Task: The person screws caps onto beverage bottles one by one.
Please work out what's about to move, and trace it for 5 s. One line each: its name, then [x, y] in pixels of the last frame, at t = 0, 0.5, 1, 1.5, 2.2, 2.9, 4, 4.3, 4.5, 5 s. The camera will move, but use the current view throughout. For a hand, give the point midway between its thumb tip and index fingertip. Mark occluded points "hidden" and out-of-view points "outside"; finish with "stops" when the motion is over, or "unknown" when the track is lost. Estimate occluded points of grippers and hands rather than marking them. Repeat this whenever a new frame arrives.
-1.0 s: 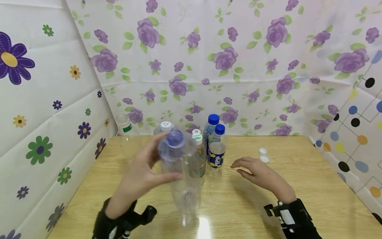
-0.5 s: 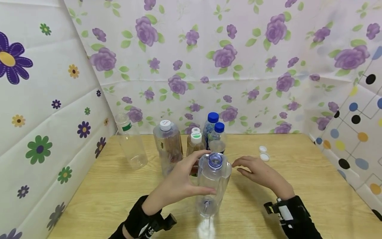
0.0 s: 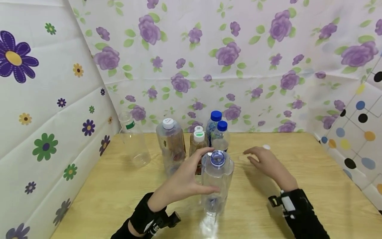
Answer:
white bottle cap with red print: [266, 147] [262, 143] [258, 140] [255, 137] [229, 151] [219, 155] [217, 158] stops
right hand: [242, 154] [258, 142] [259, 146] [248, 136] [227, 154] [217, 160] [214, 161] [212, 158] [211, 159] [215, 159]

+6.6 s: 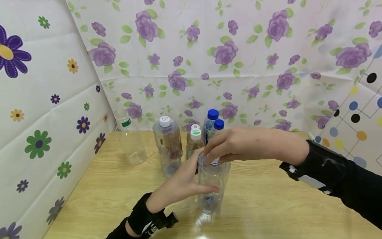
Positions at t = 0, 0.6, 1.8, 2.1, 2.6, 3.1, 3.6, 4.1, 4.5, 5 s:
right hand: [210, 163] [212, 162] [209, 160] [211, 159] [211, 159] [209, 160] [211, 159] [209, 160] [211, 157] [225, 158]

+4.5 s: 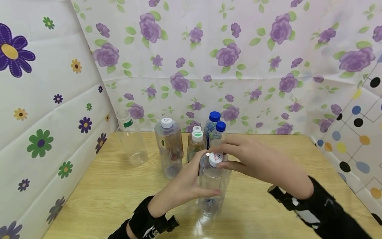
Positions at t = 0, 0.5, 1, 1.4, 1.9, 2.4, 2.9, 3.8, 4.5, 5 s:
large bluish clear plastic bottle: [213, 186] [214, 186] [201, 182] [125, 162] [96, 142] stops
white bottle cap with red print: [216, 158] [216, 158] [205, 155] [109, 129] [75, 116] [86, 116] stops
left hand: [214, 167] [214, 168] [200, 166] [119, 143] [86, 126] [93, 127] [93, 118] [125, 125] [130, 126] [127, 124]
right hand: [213, 159] [226, 160] [228, 164] [230, 163] [228, 165] [227, 166] [227, 167] [229, 167] stops

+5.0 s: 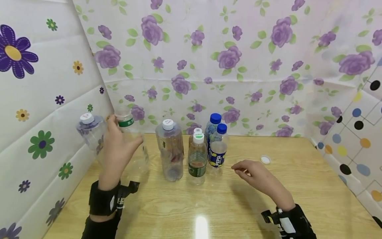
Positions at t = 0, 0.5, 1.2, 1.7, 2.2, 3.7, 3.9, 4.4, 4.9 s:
clear bottle with green neck band: [133, 146] [170, 169] [216, 189] stops
plain white bottle cap: [265, 160] [265, 160] [265, 160] [265, 160] hidden [261, 162] [262, 162] [255, 158] [246, 153]
left hand: [128, 126] [167, 153] [215, 175] [218, 176] [218, 176] [220, 178] stops
right hand: [231, 169] [231, 168] [232, 168] [232, 168] [245, 161] [253, 162] [252, 161] [247, 158] [241, 153]

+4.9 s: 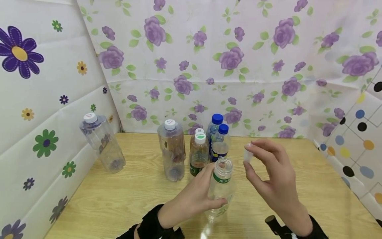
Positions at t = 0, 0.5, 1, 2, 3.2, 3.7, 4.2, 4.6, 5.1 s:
plain white bottle cap: [248, 153] [230, 154] [225, 160] [223, 162] [222, 163] [222, 164] [221, 167] stops
right hand: [243, 154] [227, 155] [222, 163] [220, 165] [217, 165] [214, 163] [214, 170] [213, 166] [214, 170]

